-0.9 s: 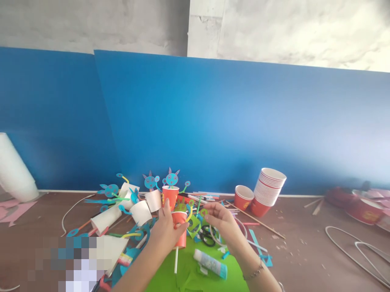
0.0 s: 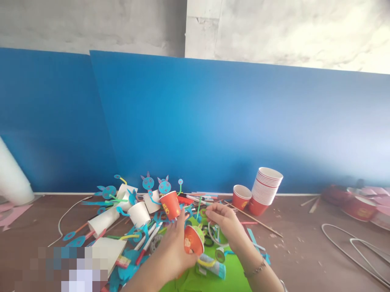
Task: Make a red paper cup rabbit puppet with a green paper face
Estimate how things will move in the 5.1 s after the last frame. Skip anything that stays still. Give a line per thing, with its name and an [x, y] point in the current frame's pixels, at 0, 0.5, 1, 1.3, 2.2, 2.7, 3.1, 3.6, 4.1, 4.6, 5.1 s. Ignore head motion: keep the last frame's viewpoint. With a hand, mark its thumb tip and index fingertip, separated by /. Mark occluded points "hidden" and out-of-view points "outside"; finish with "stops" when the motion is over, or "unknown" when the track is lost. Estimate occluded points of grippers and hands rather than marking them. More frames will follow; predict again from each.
red cup puppet with green rabbit face: [193, 242] [198, 240] [200, 243] [200, 244] [195, 229] [190, 218] [186, 221] [178, 214] [177, 215] [177, 216] [181, 219]
left hand: [192, 253]/[185, 210] [199, 254]/[191, 208] [200, 258]/[193, 209] unknown
right hand: [204, 211]/[206, 213] [205, 212]/[207, 214] [203, 213]/[207, 214] [203, 214]/[201, 215] [213, 201]/[212, 192] [199, 215]/[192, 198] [206, 206]/[194, 203] [187, 242]/[188, 242] [182, 249]/[186, 266] [185, 259]/[189, 273] [189, 265]/[195, 277]

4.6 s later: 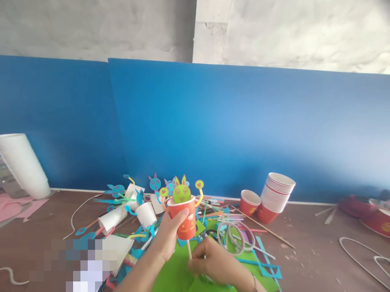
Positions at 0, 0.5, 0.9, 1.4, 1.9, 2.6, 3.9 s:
red cup puppet with green rabbit face: [183, 218] [188, 222] [190, 214] [187, 218] [190, 219] [191, 222] [202, 235]
left hand: [190, 209]/[189, 199] [195, 214]/[194, 202] [200, 221]/[198, 212] [196, 215]/[194, 206] [199, 218]/[198, 214] [200, 219]/[199, 212] [211, 244]/[209, 222]
right hand: [191, 263]/[195, 277] [195, 269]/[202, 282] [193, 248]/[198, 262] [198, 272]/[204, 283] [194, 252]/[203, 263] [202, 270]/[211, 276] [216, 210]/[211, 222]

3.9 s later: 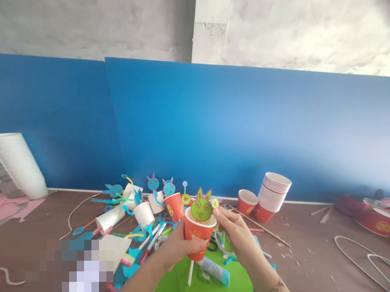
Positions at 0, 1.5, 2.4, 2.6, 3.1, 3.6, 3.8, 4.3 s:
red cup puppet with green rabbit face: [199, 234] [187, 218] [189, 219] [185, 215] [183, 214] [185, 215] [182, 213] [174, 205]
left hand: [208, 243]/[206, 221] [194, 216]/[194, 207] [198, 220]/[197, 214] [194, 215]/[195, 212] [190, 212]/[190, 201] [192, 214]/[193, 210] [191, 212]/[189, 199] [182, 201]/[179, 192]
right hand: [213, 210]/[208, 221] [194, 254]/[197, 271] [193, 246]/[194, 253] [188, 241]/[189, 238] [194, 256]/[196, 257] [187, 248]/[192, 248] [189, 255]/[193, 254] [213, 234]/[210, 243]

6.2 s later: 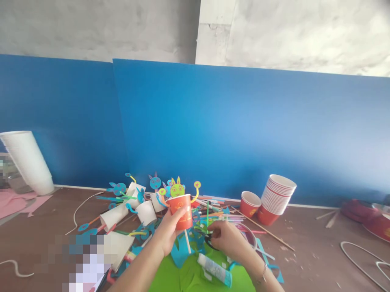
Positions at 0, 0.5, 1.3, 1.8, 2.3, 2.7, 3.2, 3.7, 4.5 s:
red cup puppet with green rabbit face: [181, 212] [180, 211] [191, 220] [192, 221] [192, 222] [188, 217] [192, 219] [188, 214] [191, 216]
black-handled scissors: [210, 238] [227, 247] [210, 253] [211, 253] [212, 256] [209, 247] [212, 244] [210, 246] hidden
left hand: [187, 205]/[186, 201] [188, 205]/[185, 196] [198, 218]/[197, 209] [198, 219]/[198, 210] [199, 221]/[198, 212] [195, 215]/[193, 205] [199, 221]/[197, 203] [193, 210]/[193, 198] [199, 214]/[195, 199]
right hand: [218, 242]/[208, 233] [237, 257]/[225, 243] [214, 263]/[200, 251] [213, 266]/[201, 255] [208, 273]/[209, 268] [215, 258]/[206, 252] [218, 249]/[209, 229] [214, 239]/[204, 229] [194, 233]/[194, 237]

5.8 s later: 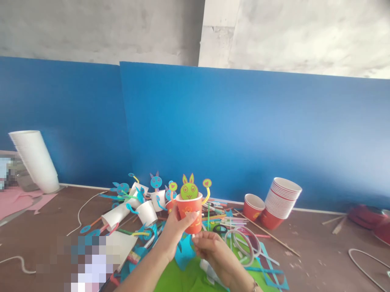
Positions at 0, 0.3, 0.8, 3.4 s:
red cup puppet with green rabbit face: [190, 215] [195, 218] [179, 200] [191, 193]
left hand: [197, 211]/[192, 197] [202, 217]/[197, 205] [188, 198]/[180, 191] [198, 197]/[172, 177]
right hand: [192, 238]/[196, 246] [195, 235]/[196, 238] [192, 233]/[190, 238] [209, 230]/[199, 214]

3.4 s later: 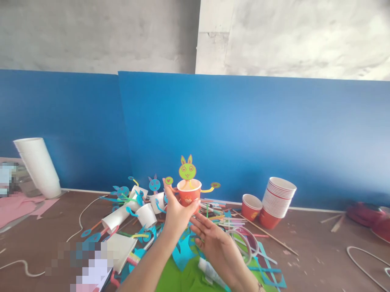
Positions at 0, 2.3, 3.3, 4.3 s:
red cup puppet with green rabbit face: [189, 195] hidden [204, 229] [206, 235]
right hand: [205, 229]/[196, 214] [210, 263]/[204, 260] [223, 210]/[221, 222] [221, 213]/[222, 229]

